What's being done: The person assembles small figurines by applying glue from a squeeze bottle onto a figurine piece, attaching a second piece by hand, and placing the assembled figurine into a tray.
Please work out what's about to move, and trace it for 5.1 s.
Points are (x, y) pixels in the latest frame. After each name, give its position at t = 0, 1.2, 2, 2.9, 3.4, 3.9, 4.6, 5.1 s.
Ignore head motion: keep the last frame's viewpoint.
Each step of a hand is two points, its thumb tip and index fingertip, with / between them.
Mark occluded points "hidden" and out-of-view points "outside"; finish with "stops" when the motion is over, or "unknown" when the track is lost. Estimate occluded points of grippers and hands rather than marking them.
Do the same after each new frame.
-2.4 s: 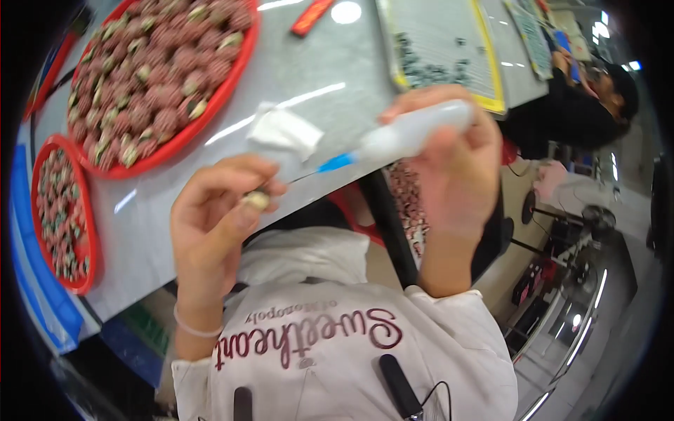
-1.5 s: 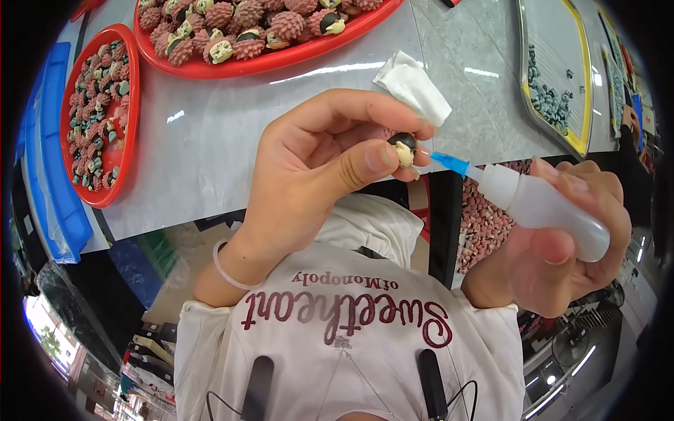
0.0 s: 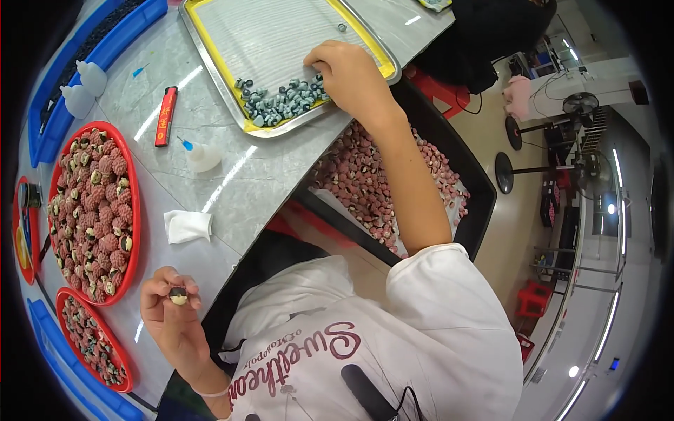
glue squeeze bottle with blue nozzle: (203, 157) (203, 157) (203, 157) (203, 157) (203, 157) (203, 157) (174, 214) (196, 235)
figurine head with pink cap: (178, 296) (202, 298) (189, 305) hidden hidden hidden hidden hidden
small blue-grey figurine body: hidden (245, 213) (208, 293) hidden hidden hidden hidden hidden
figurine head with pink cap: hidden hidden hidden hidden hidden hidden (164, 344) (166, 302)
left hand: (168, 302)/(167, 288) (193, 304)/(198, 279) (176, 318)/(189, 283) (110, 351)/(100, 340) (82, 253)/(74, 243) (76, 265)/(68, 246) (172, 354)/(159, 331) (159, 313)/(162, 280)
right hand: (323, 62)/(317, 60) (256, 192)/(231, 205) (223, 305)/(207, 290) (203, 282)/(197, 239) (262, 185)/(248, 182) (224, 153)/(212, 130) (179, 216)/(168, 178) (196, 235)/(190, 184)

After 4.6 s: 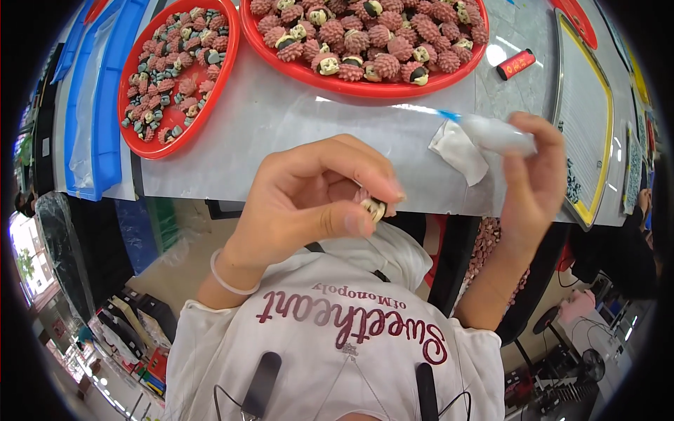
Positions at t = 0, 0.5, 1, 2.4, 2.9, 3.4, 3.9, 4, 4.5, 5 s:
glue squeeze bottle with blue nozzle: (495, 135) (549, 206) (532, 224) (514, 118) stops
figurine head with pink cap: (372, 207) (435, 181) (432, 177) (408, 163) (421, 173) (457, 203) (461, 211) (461, 210) (458, 210) (442, 192)
small blue-grey figurine body: hidden hidden hidden (602, 166) (573, 215) (502, 214) (478, 219) (478, 218) (475, 214) (457, 199)
left hand: (370, 230)/(385, 189) (436, 187)/(441, 156) (437, 183)/(439, 156) (401, 167)/(403, 140) (417, 174)/(417, 147) (459, 208)/(462, 177) (469, 218)/(458, 181) (466, 220)/(455, 179) (460, 228)/(451, 183) (440, 210)/(442, 172)
right hand: (512, 151)/(526, 118) (581, 231)/(568, 175) (511, 281)/(553, 207) (605, 168)/(609, 157) (577, 229)/(579, 200) (516, 218)/(506, 196) (470, 239)/(503, 219) (470, 237)/(501, 219) (474, 236)/(496, 222) (452, 210)/(468, 202)

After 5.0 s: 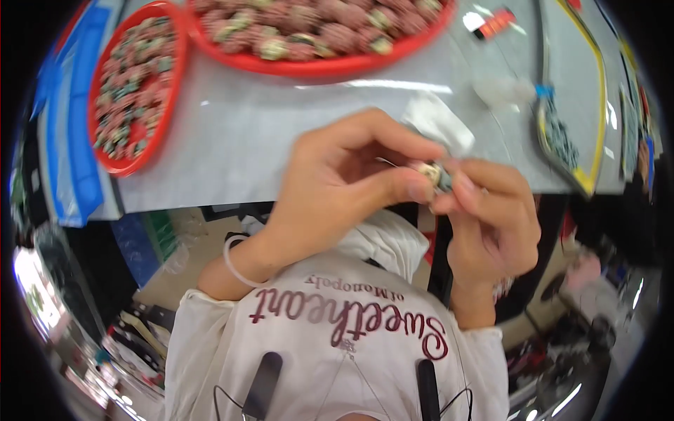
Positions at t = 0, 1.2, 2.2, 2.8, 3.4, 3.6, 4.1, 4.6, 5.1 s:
glue squeeze bottle with blue nozzle: (502, 91) (502, 91) (502, 91) (534, 126) (543, 193) (539, 233) (531, 237) (528, 104) (500, 91)
figurine head with pink cap: hidden hidden outside (380, 150) (411, 181) (410, 179) (407, 167) (401, 158) (388, 143)
left hand: (426, 195)/(425, 151) outside outside (380, 159)/(387, 133) (416, 202)/(413, 144) (418, 198)/(412, 146) (413, 186)/(412, 140) (400, 173)/(405, 134) (385, 150)/(383, 116)
right hand: (441, 194)/(457, 184) (510, 167)/(512, 158) (511, 101)/(522, 77) (560, 134)/(534, 94) (580, 224)/(556, 151) (537, 289)/(565, 194) (509, 307)/(551, 217) (525, 120)/(556, 112) (566, 124)/(567, 114)

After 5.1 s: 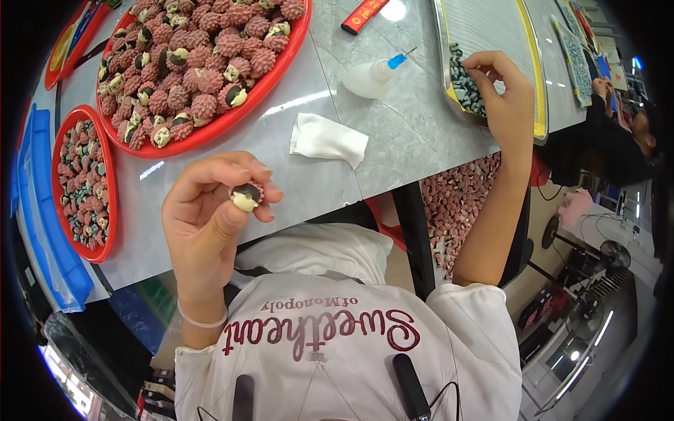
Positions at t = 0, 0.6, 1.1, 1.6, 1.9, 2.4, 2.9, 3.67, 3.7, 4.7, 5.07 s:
figurine head with pink cap: (245, 196) (236, 198) (235, 198) (238, 197) (239, 197) hidden hidden (238, 193) (237, 194) (239, 195) (261, 199)
small blue-grey figurine body: hidden hidden (506, 72) (490, 62) (481, 57) (481, 57) (481, 57) (487, 60) (484, 59) (481, 58) (504, 104)
right hand: (479, 75)/(476, 63) (489, 70)/(481, 55) (519, 74)/(510, 58) (493, 54)/(490, 45) (501, 73)/(501, 63) (497, 74)/(499, 67) (499, 63)/(499, 57) (497, 61)/(496, 54) (498, 62)/(497, 55) (489, 61)/(492, 55) (516, 108)/(505, 81)

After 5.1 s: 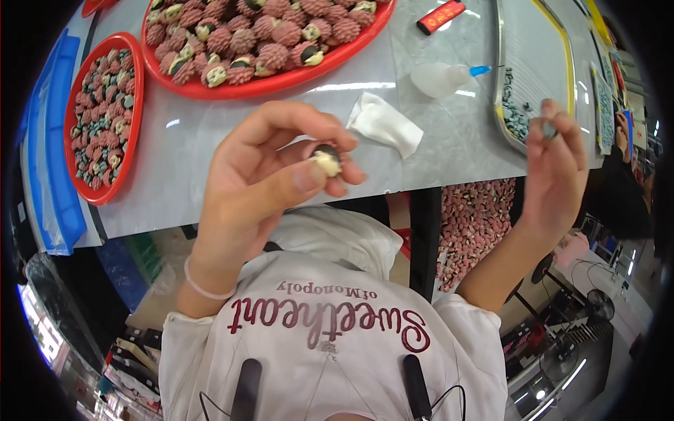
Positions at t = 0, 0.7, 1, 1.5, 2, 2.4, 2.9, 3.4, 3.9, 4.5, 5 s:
glue squeeze bottle with blue nozzle: (439, 79) (439, 79) (439, 79) (439, 79) (439, 79) (439, 79) (439, 79) (439, 79) (486, 107) (499, 156) (459, 166)
figurine head with pink cap: (325, 160) (341, 206) (343, 204) (146, 128) hidden hidden hidden hidden hidden hidden hidden
small blue-grey figurine body: (549, 129) (366, 205) (362, 203) (164, 122) hidden hidden hidden hidden hidden hidden hidden
left hand: (308, 175)/(321, 135) (330, 225)/(340, 168) (335, 230)/(345, 175) (173, 135)/(169, 87) (100, 128)/(97, 105) (259, 29)/outside (232, 0)/outside (253, 14)/outside (201, 4)/outside (299, 196)/(321, 159) (324, 196)/(326, 150)
right hand: (555, 136)/(549, 110) (368, 231)/(405, 189) (362, 223)/(391, 201) (341, 258)/(348, 173) (343, 186)/(335, 143) (361, 202)/(356, 147) (366, 208)/(365, 149) (454, 110)/(494, 79) (494, 107)/(488, 76) (553, 175)/(517, 113) (516, 170)/(488, 117)

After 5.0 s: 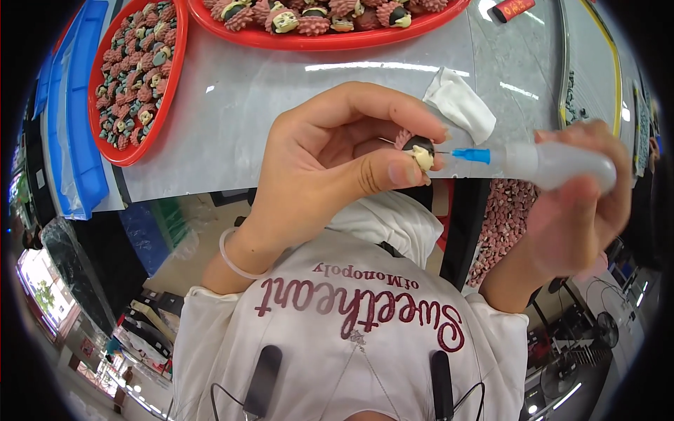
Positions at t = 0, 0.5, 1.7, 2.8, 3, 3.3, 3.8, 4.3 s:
glue squeeze bottle with blue nozzle: (556, 166) (573, 200) (526, 73) (526, 73) (526, 73) (526, 73) (523, 70) (588, 152)
figurine head with pink cap: (418, 152) (422, 145) (470, 152) (465, 164) (365, 104) hidden hidden hidden
small blue-grey figurine body: hidden hidden (603, 156) (483, 169) (397, 112) hidden hidden hidden
left hand: (429, 173)/(419, 121) (432, 166)/(420, 116) (476, 165)/(467, 113) (484, 200)/(462, 132) (431, 170)/(397, 77) (121, 59)/(121, 44) outside (323, 109)/(361, 63)
right hand: (602, 182)/(574, 123) (568, 258)/(594, 174) (610, 167)/(608, 137) (471, 187)/(507, 179) (468, 276)/(520, 148) (596, 159)/(601, 130) (523, 76)/(534, 49) (602, 183)/(591, 117)

